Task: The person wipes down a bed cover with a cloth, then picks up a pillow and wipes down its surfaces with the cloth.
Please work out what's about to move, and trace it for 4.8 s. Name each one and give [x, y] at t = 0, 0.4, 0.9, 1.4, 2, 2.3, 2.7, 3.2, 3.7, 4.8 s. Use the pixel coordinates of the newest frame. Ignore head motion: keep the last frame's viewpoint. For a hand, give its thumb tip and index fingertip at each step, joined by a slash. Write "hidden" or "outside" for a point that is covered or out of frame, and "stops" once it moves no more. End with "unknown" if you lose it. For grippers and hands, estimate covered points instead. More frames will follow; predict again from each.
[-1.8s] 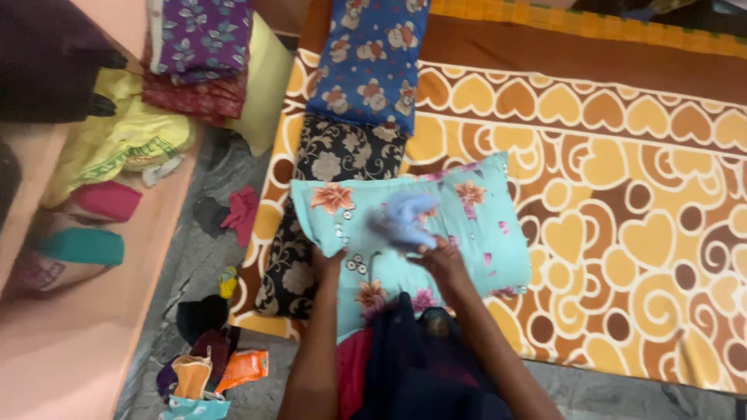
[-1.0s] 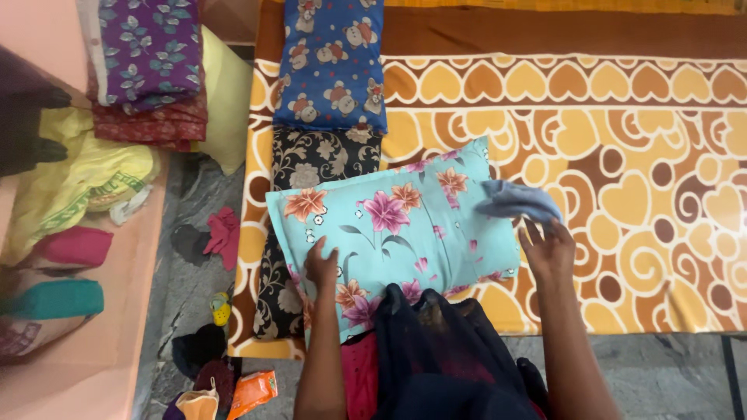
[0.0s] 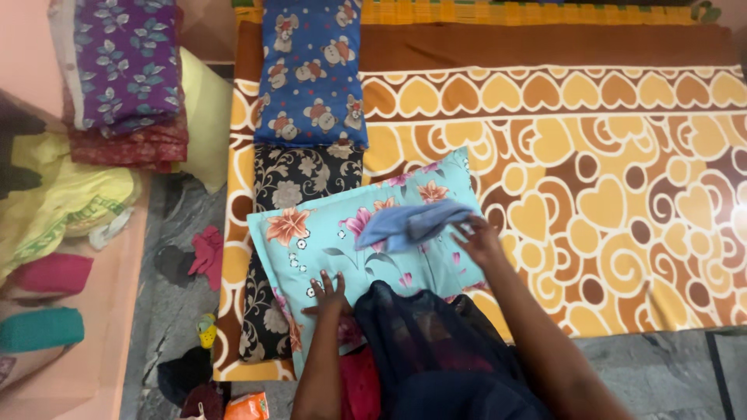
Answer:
light blue cloth: [414, 224] [507, 176] [308, 241] [443, 207] [364, 185] [267, 219] [389, 203] [518, 163] [308, 227] [500, 185]
left hand: [351, 304]/[341, 270] [341, 293]/[337, 276] [346, 291]/[342, 273] [351, 306]/[338, 277] [350, 311]/[335, 281] [346, 306]/[337, 280] [345, 311]/[336, 281] [341, 301]/[330, 284] [351, 299]/[337, 273] [338, 295]/[331, 265]
right hand: [471, 216]/[468, 215] [510, 197]/[505, 194] [375, 228]/[371, 228] [500, 204]/[489, 202] [386, 198]/[382, 197] [335, 211]/[334, 211] [442, 207]/[435, 203] [514, 176]/[511, 174] [372, 215]/[370, 216] [518, 199]/[514, 195]

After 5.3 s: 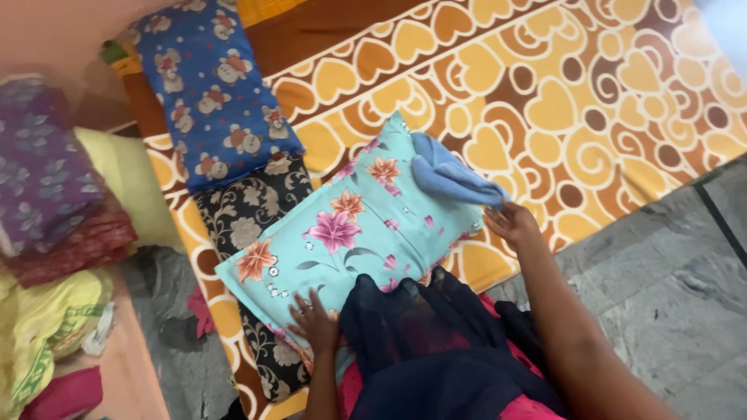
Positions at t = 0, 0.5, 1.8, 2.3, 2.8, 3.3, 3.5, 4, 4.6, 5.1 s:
light blue cloth: [451, 175] [514, 218] [426, 187] [439, 156] [338, 227] [194, 266] [298, 261] [349, 223] [440, 231] [381, 246]
turquoise floral pillow: [353, 233] [353, 233] [353, 233] [353, 233] [353, 233] [353, 233] [353, 233] [353, 233] [353, 233] [375, 233]
left hand: [335, 309]/[312, 286] [282, 307]/[239, 333] [333, 295]/[293, 292] [362, 289]/[316, 278] [324, 250]/[314, 241] [255, 264]/[232, 251] [350, 246]/[341, 236] [327, 227]/[331, 233] [456, 237]/[447, 231] [366, 261]/[366, 254]
right hand: [505, 197]/[497, 196] [543, 215]/[536, 214] [482, 179]/[479, 177] [421, 185]/[415, 182] [414, 213]/[399, 202] [532, 177]/[525, 174] [488, 192]/[481, 191] [469, 192]/[466, 191] [474, 221]/[478, 213] [460, 221]/[456, 229]

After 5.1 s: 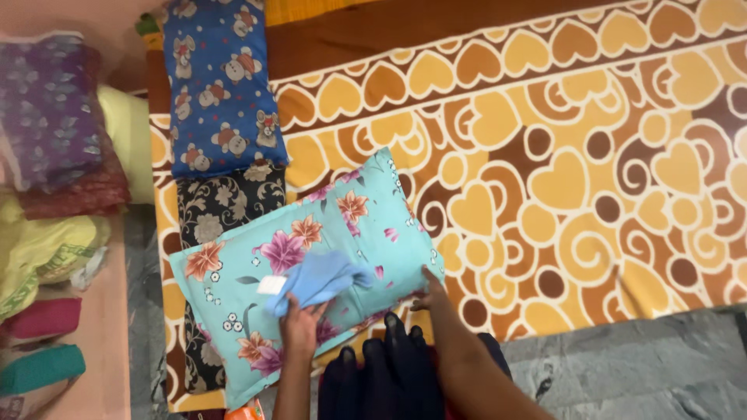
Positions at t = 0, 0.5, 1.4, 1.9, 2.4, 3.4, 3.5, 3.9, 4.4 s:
light blue cloth: [317, 280] [264, 270] [373, 141] [557, 317] [195, 126] [548, 152] [422, 72] [172, 88] [297, 94]
turquoise floral pillow: [307, 268] [303, 244] [391, 225] [426, 214] [426, 226] [410, 226] [419, 223] [422, 229] [426, 218]
left hand: [292, 295]/[304, 283] [228, 304]/[231, 275] [488, 196]/[461, 153] [553, 198]/[559, 196] [145, 104]/[170, 91] [434, 123]/[473, 99] [301, 87]/[345, 46] [97, 135]/[108, 81] [290, 109]/[297, 93]
right hand: [418, 263]/[419, 268] [388, 214]/[381, 205] [490, 205]/[489, 159] [504, 190]/[507, 156] [504, 198]/[510, 158] [510, 198]/[525, 151] [504, 194]/[512, 151] stops

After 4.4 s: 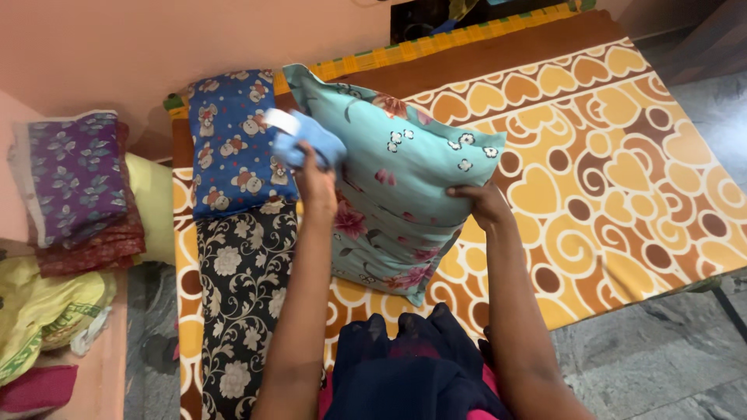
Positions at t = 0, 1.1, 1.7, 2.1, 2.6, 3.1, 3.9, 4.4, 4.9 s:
light blue cloth: [306, 140] [274, 194] [244, 194] [425, 192] [220, 137] [378, 224] [392, 178] [297, 139] [479, 261]
left hand: [302, 145]/[305, 144] [348, 184]/[344, 193] [230, 203]/[240, 190] [393, 224]/[396, 227] [232, 172]/[247, 168] [360, 188]/[371, 192] [385, 183]/[389, 183] [251, 159]/[271, 132] [451, 241]/[458, 232]

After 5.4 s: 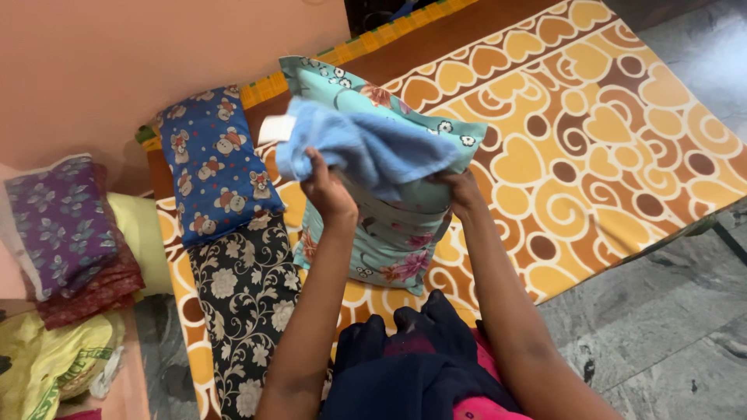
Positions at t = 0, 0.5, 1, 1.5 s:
light blue cloth: [356, 147] [401, 289] [229, 102] [348, 297]
turquoise floral pillow: [376, 177] [381, 162] [385, 172] [378, 166]
left hand: [315, 150]/[319, 142] [404, 278]/[407, 270] [254, 158]/[243, 148] [355, 255]/[354, 240]

